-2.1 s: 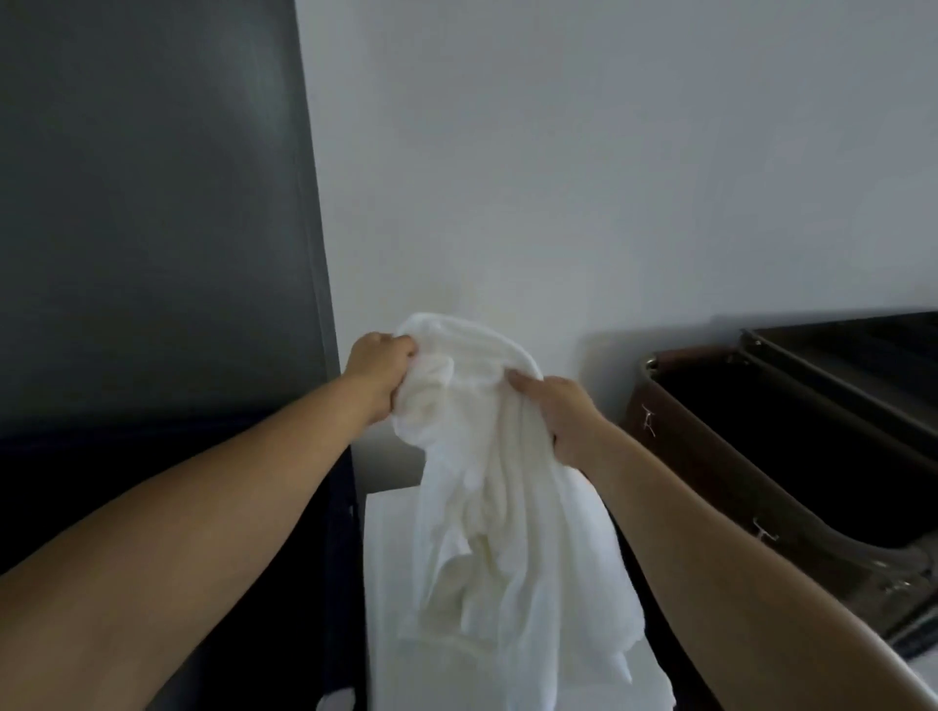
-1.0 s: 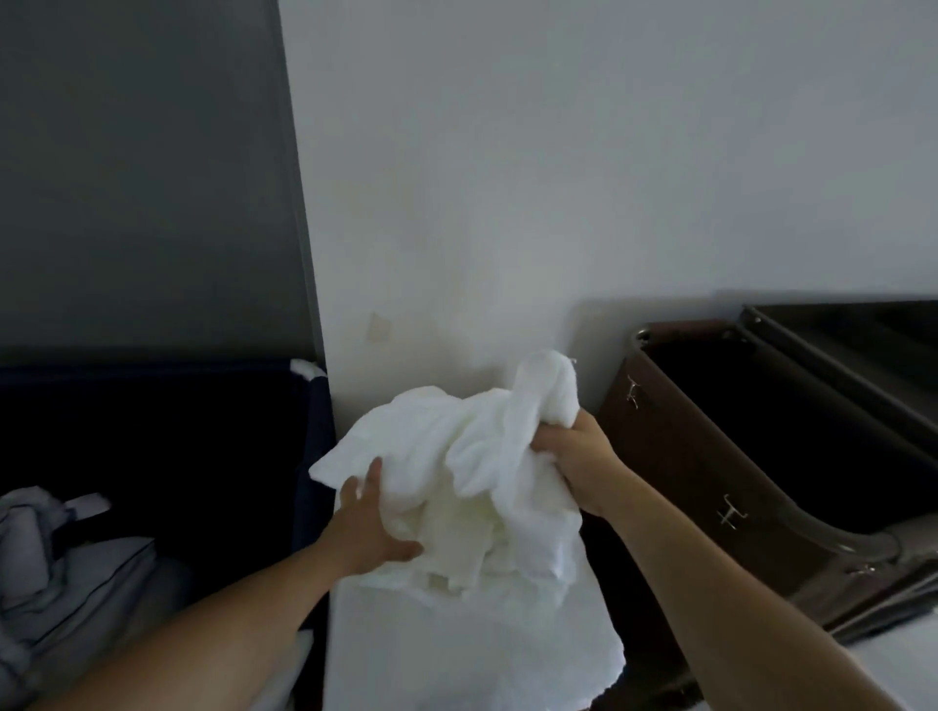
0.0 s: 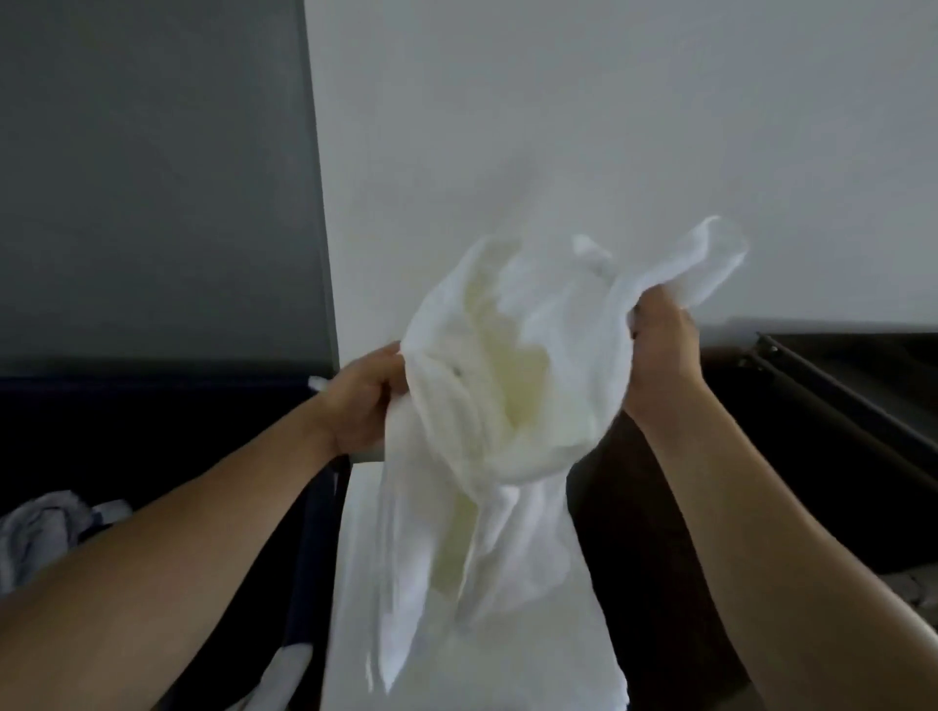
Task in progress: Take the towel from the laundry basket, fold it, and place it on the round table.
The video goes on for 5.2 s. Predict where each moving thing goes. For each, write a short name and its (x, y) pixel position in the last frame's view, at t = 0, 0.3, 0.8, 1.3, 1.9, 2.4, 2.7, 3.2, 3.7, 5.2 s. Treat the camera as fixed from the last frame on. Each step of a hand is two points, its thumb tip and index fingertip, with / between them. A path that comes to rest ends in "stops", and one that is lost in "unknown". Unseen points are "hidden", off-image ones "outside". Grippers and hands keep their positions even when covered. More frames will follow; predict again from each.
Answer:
white towel: (506, 410) (480, 508) (460, 587) (471, 539) (475, 537) (469, 490) (478, 498) (504, 541) (522, 566) (512, 445)
left hand: (423, 384)/(456, 364) (395, 430)/(406, 428) (382, 513)/(389, 537) (445, 386)/(433, 406) (437, 443)/(436, 432) (422, 399)/(415, 389) (362, 373)/(349, 380) (459, 436)/(441, 423) (447, 405)/(470, 420) (355, 166)/(349, 211)
right hand: (617, 299)/(618, 306) (568, 366)/(569, 369) (474, 636)/(441, 570) (529, 424)/(515, 397) (499, 419)/(489, 373) (496, 337)/(514, 318) (555, 362)/(562, 350) (489, 400)/(502, 424) (464, 429)/(472, 413) (521, 357)/(562, 378)

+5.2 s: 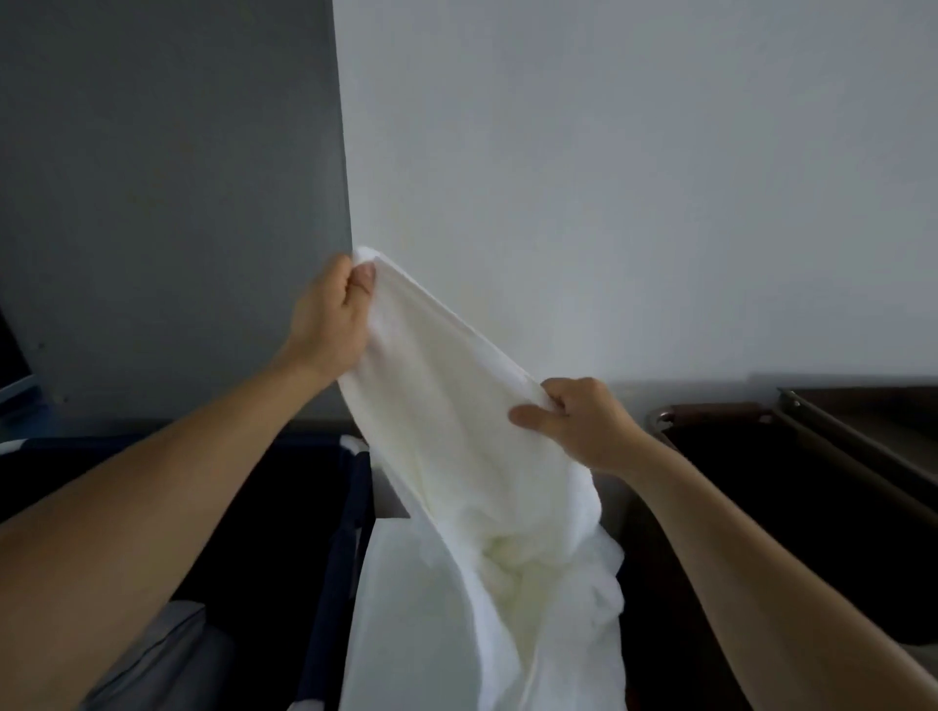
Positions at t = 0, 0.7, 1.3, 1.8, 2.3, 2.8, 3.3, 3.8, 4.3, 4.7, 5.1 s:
white towel: (498, 491) (442, 473) (418, 546) (409, 552) (450, 552) (467, 540) (489, 592) (453, 520) (480, 502) (461, 533) (456, 558)
left hand: (364, 261)/(358, 294) (265, 207)/(273, 238) (265, 309)/(271, 316) (259, 353)/(270, 366) (278, 360)/(287, 375) (283, 362)/(289, 383) (497, 427)/(508, 439) (393, 277)/(389, 295) (395, 280)/(403, 284) (389, 305)/(390, 313) (388, 313)/(400, 320)
right hand: (509, 412)/(547, 430) (528, 351)/(558, 369) (528, 458)/(556, 476) (529, 457)/(537, 461) (571, 468)/(592, 476) (598, 423)/(598, 418) (495, 434)/(498, 441) (514, 431)/(526, 420) (601, 387)/(591, 398) (569, 461)/(566, 459) (544, 523)/(546, 538)

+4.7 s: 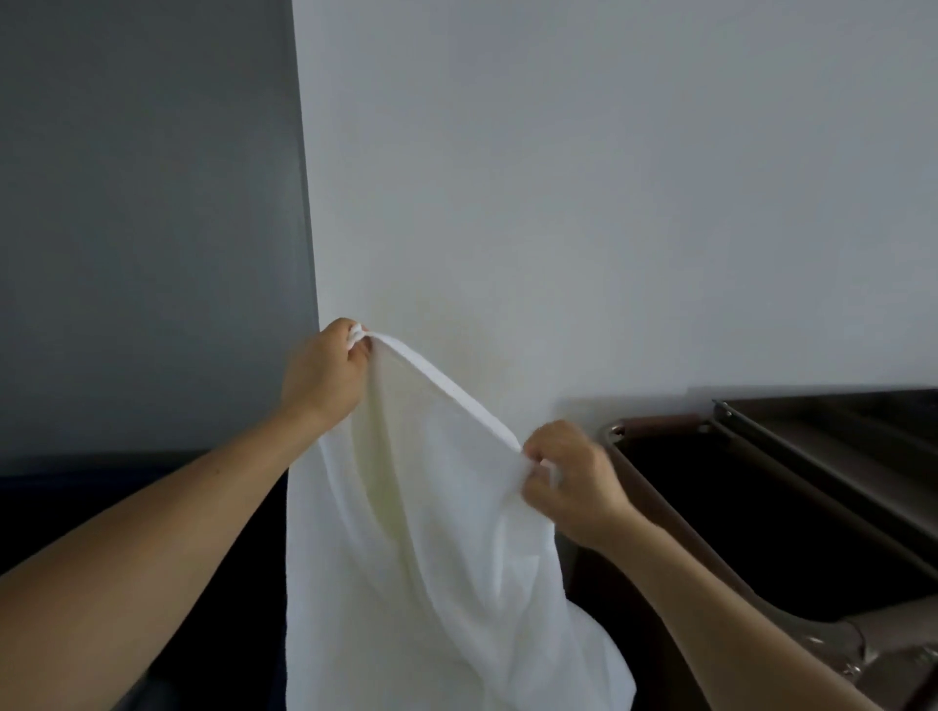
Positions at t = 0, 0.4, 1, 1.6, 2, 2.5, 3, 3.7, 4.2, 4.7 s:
white towel: (432, 550) (428, 575) (428, 581) (431, 574) (432, 576) (452, 567) (464, 622) (458, 663) (436, 591) (406, 547)
left hand: (358, 333)/(359, 339) (358, 340)/(369, 347) (333, 358)/(343, 368) (335, 371)/(335, 368) (336, 374)/(331, 380) (341, 383)/(326, 398) (426, 427)/(435, 455) (456, 493)/(428, 525) (349, 401)/(359, 404) (202, 337)/(217, 352)
right hand: (531, 475)/(528, 474) (510, 535)/(512, 550) (561, 489)/(583, 516) (623, 472)/(612, 454) (609, 486)/(642, 505) (658, 431)/(662, 430) (525, 444)/(539, 441) (489, 507)/(448, 506) (485, 509)/(464, 453) (514, 450)/(516, 434)

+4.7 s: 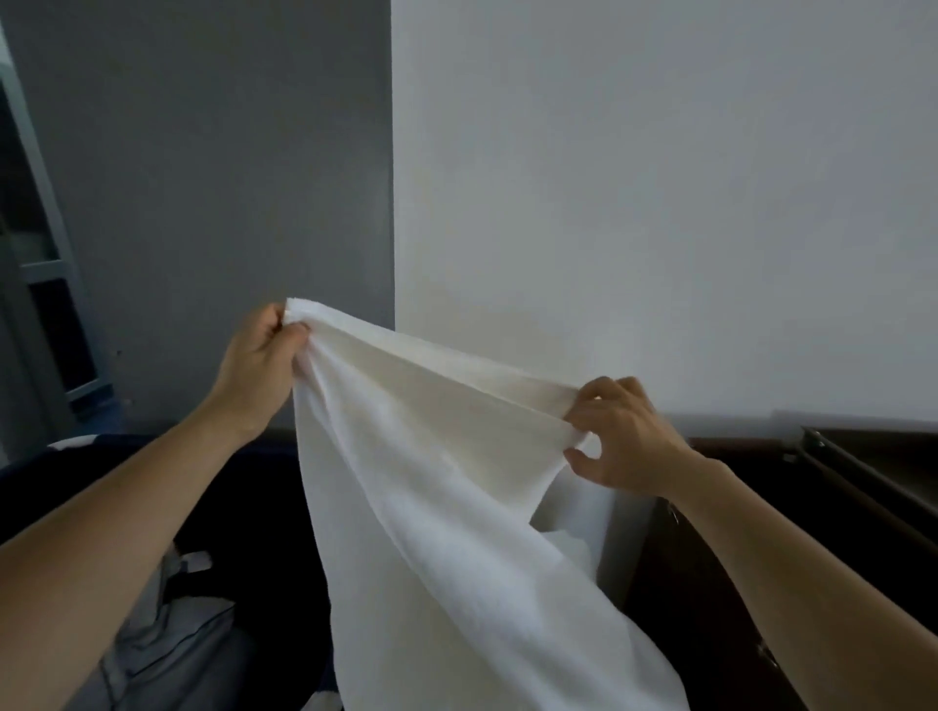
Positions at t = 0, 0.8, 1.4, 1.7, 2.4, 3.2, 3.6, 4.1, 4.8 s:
white towel: (454, 528) (422, 404) (402, 554) outside (485, 472) (460, 516) outside (467, 643) (485, 618)
left hand: (300, 325)/(310, 339) (249, 169)/(264, 187) (1, 26)/(78, 95) outside (196, 114)/(231, 160) (220, 292)/(258, 316) (236, 600)/(260, 627) (351, 504)/(355, 522) (410, 517)/(404, 529)
right hand: (565, 452)/(568, 437) (623, 132)/(647, 110) outside unknown

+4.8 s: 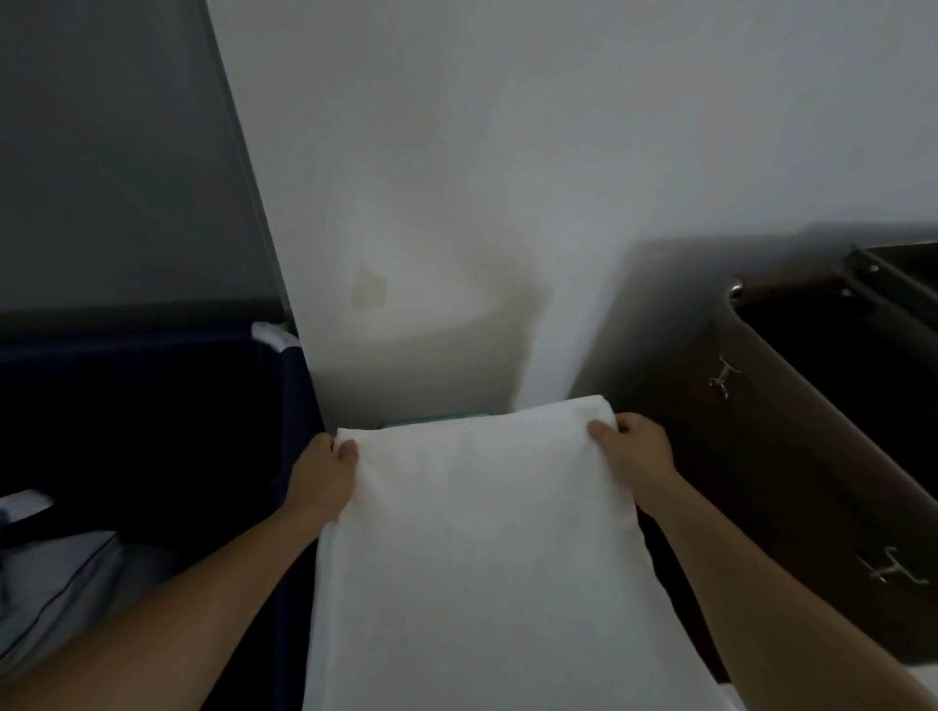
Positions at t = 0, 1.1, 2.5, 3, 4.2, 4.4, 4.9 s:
white towel: (491, 557) (525, 630) (541, 427) (526, 614) (519, 606) (534, 627) (529, 616)
left hand: (349, 439)/(343, 453) outside (322, 452)/(319, 424) outside outside outside outside
right hand: (592, 425)/(599, 434) (712, 648)/(705, 681) (716, 393)/(708, 386) (672, 636)/(689, 634) (660, 703)/(633, 663) (672, 710)/(644, 662) (664, 685)/(640, 656)

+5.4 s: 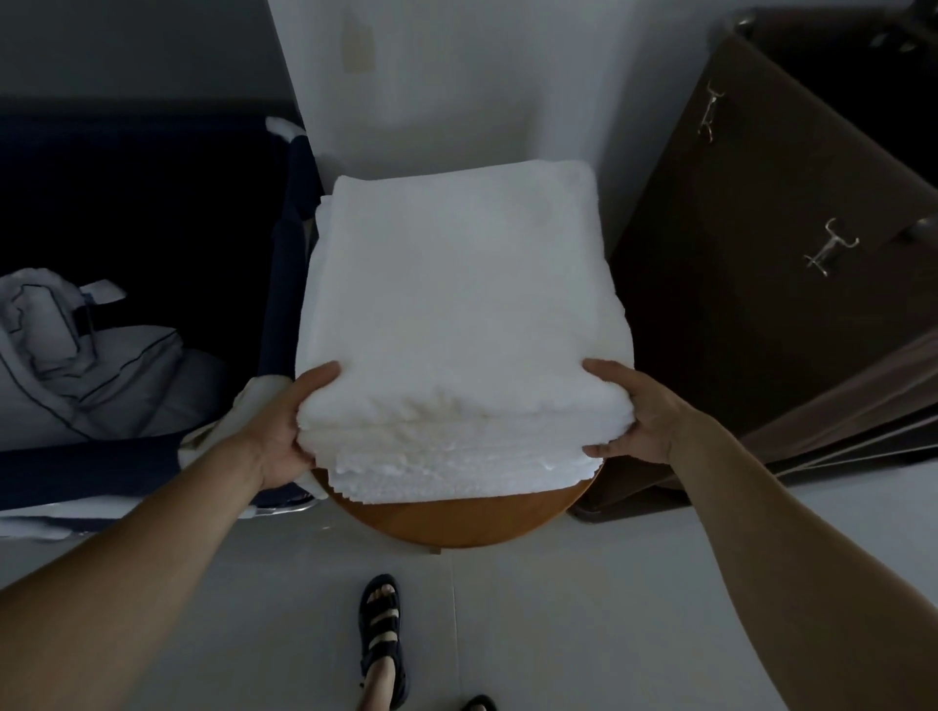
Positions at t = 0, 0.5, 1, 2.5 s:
white towel: (463, 293) (481, 332) (478, 384) (484, 409)
left hand: (346, 371)/(369, 386) (321, 421)/(342, 421) (336, 392)/(365, 415) (362, 382)/(365, 392)
right hand: (577, 376)/(576, 378) (634, 412)/(610, 383) (611, 379)/(578, 409) (592, 367)/(589, 360)

